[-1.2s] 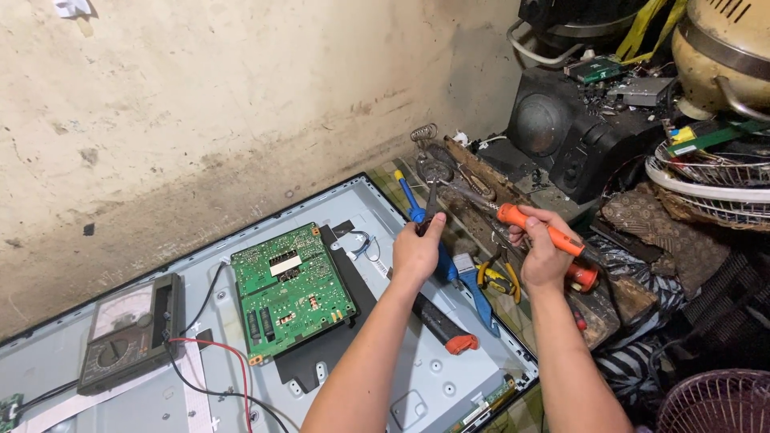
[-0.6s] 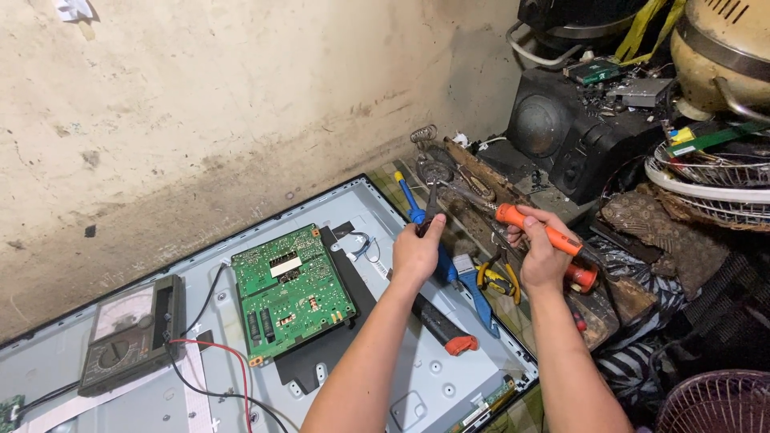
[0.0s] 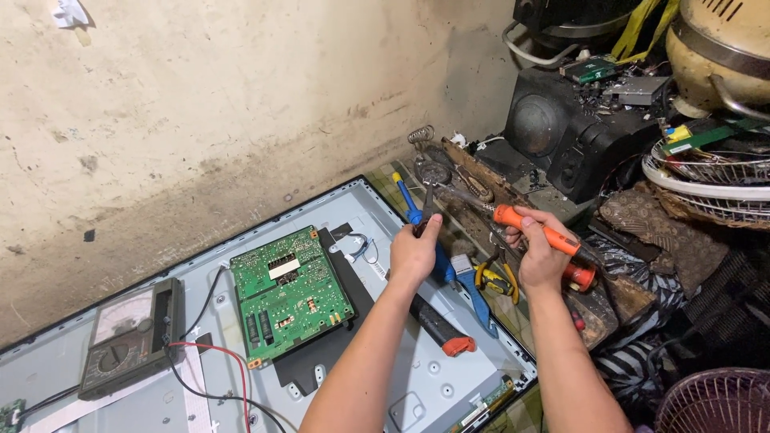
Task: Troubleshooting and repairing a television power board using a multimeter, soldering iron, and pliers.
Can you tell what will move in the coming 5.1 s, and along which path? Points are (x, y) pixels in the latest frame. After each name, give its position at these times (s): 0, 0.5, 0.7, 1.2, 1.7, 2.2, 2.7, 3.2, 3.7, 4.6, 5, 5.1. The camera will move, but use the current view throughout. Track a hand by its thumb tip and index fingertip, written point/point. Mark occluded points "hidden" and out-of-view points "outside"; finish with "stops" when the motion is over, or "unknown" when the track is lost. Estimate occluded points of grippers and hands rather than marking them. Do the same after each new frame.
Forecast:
orange-handled soldering iron: (510, 216) (511, 217) (511, 218) (529, 205) (551, 201) (550, 201) (528, 214) (524, 217) (527, 218) (540, 212) stops
dark long-nose pliers: (426, 215) (427, 216) (427, 216) (428, 208) (463, 198) (470, 208) (466, 215) (465, 211) (466, 211) (469, 207) (469, 211) (469, 217)
left hand: (439, 216)/(427, 236) (440, 216)/(428, 236) (439, 216)/(427, 236) (441, 209)/(426, 228) (473, 204)/(446, 199) (474, 216)/(450, 212) (471, 222)/(446, 218) (471, 219)/(444, 216) (472, 218)/(446, 216) (481, 212)/(453, 209) (470, 219)/(449, 213) (470, 222)/(449, 215)
right hand: (524, 219)/(519, 209) (526, 220)/(520, 208) (526, 219)/(521, 208) (524, 205)/(537, 194) (546, 203)/(560, 194) (545, 201)/(559, 193) (530, 213)/(535, 204) (524, 214)/(528, 207) (529, 216)/(531, 208) (544, 211)/(548, 203) stops

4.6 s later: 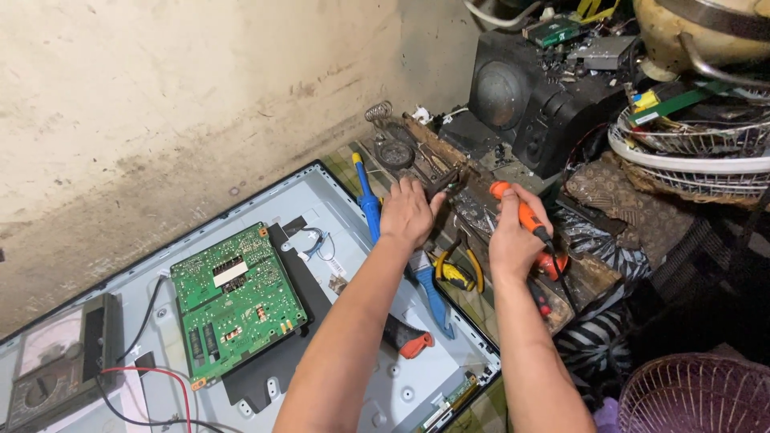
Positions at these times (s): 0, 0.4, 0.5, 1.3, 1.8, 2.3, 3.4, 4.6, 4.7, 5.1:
orange-handled soldering iron: (505, 194) (508, 193) (508, 194) (498, 207) (496, 207) (495, 209) (502, 209) (523, 193) (524, 190) (523, 196)
dark long-nose pliers: (433, 189) (434, 193) (435, 198) (436, 200) (435, 200) (436, 201) (434, 202) (430, 172) (432, 159) (430, 169)
left hand: (445, 194)/(417, 191) (436, 201)/(415, 196) (436, 204)/(414, 197) (434, 205)/(412, 200) (435, 206)/(413, 199) (435, 207)/(413, 201) (431, 209)/(411, 199) (436, 176)/(416, 184) (437, 167)/(419, 184) (430, 172)/(417, 204)
right hand: (509, 193)/(514, 184) (511, 194)/(517, 184) (510, 193)/(516, 183) (506, 199)/(503, 201) (506, 202)/(501, 205) (504, 203)/(501, 204) (509, 202)/(504, 201) (514, 194)/(527, 183) (518, 194)/(531, 183) (531, 199)/(535, 186)

